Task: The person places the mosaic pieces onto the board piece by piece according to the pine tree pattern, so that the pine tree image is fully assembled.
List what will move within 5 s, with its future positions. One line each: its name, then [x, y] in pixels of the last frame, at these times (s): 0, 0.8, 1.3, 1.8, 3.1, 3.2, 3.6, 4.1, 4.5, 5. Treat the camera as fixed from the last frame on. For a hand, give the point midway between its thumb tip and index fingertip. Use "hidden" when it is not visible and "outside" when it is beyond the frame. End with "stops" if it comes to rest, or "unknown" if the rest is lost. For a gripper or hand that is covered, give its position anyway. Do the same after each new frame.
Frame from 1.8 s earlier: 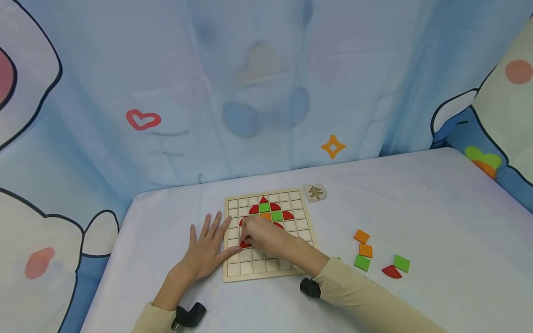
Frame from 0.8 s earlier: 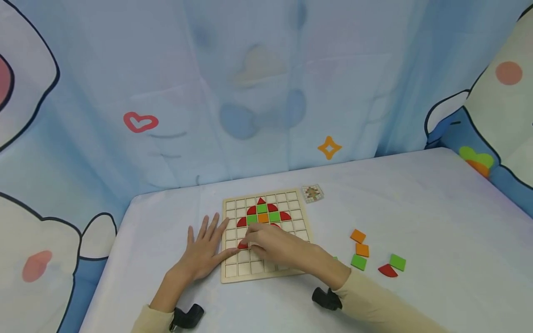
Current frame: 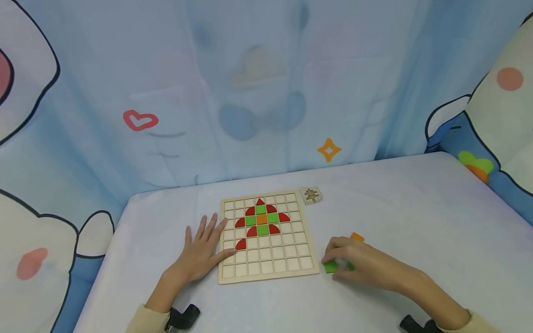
green square tile: [331, 266] [331, 266] [295, 245] [253, 240] stops
right hand: [339, 270] [339, 268] [305, 245] [266, 236] [264, 239] [264, 239] [267, 241] [270, 243] [320, 239] [364, 236]

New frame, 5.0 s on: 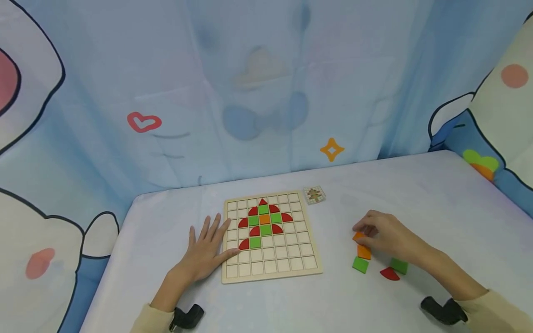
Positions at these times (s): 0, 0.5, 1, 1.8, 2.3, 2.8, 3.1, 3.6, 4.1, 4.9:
orange square tile: [358, 237] [360, 237] [360, 237] [284, 234] [265, 238] stops
right hand: [367, 236] [372, 236] [370, 237] [298, 232] [279, 235] [278, 236] [277, 237] [282, 237] [331, 247] [368, 264]

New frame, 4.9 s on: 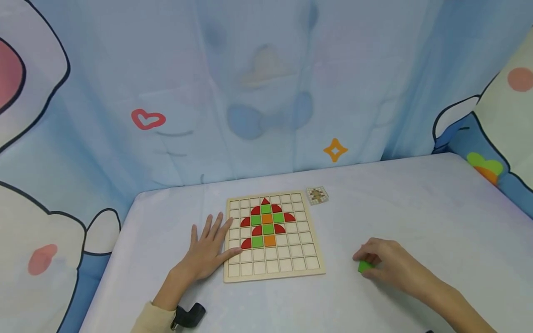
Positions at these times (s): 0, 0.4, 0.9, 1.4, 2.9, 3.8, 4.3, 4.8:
green square tile: [365, 266] [366, 268] [345, 250] [289, 236] [281, 241] stops
right hand: [371, 266] [375, 267] [353, 250] [300, 233] [293, 237] [377, 263] [394, 271] [393, 275]

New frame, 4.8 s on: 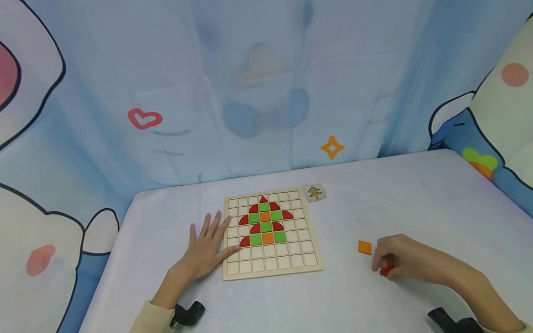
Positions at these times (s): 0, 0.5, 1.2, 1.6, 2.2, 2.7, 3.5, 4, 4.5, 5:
red quarter-circle tile: [386, 271] [330, 246] [300, 237] [293, 229] [291, 236] stops
green square tile: [400, 263] [400, 263] [400, 263] [400, 263] [400, 263] [400, 263] [400, 263] [400, 261] [397, 260] [326, 243]
right hand: [390, 271] [338, 250] [309, 239] [303, 231] [301, 231] [301, 233] [355, 235] [402, 257] [404, 256] [335, 243]

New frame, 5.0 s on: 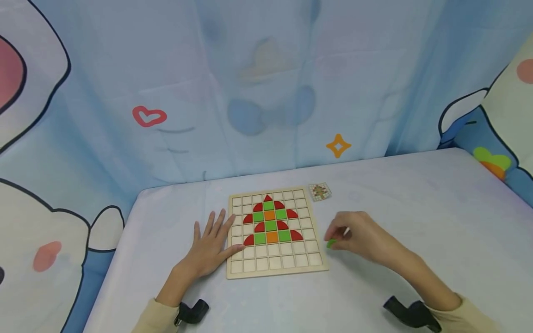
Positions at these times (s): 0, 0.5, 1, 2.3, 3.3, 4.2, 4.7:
green square tile: [331, 243] [274, 248] [274, 251] [273, 249] [273, 249] [273, 249] hidden
orange square tile: [371, 247] [371, 247] [371, 247] [371, 247] [369, 243] [308, 245] [272, 260]
right hand: [340, 244] [287, 244] [284, 246] [306, 246] [378, 243] [318, 245] [284, 256]

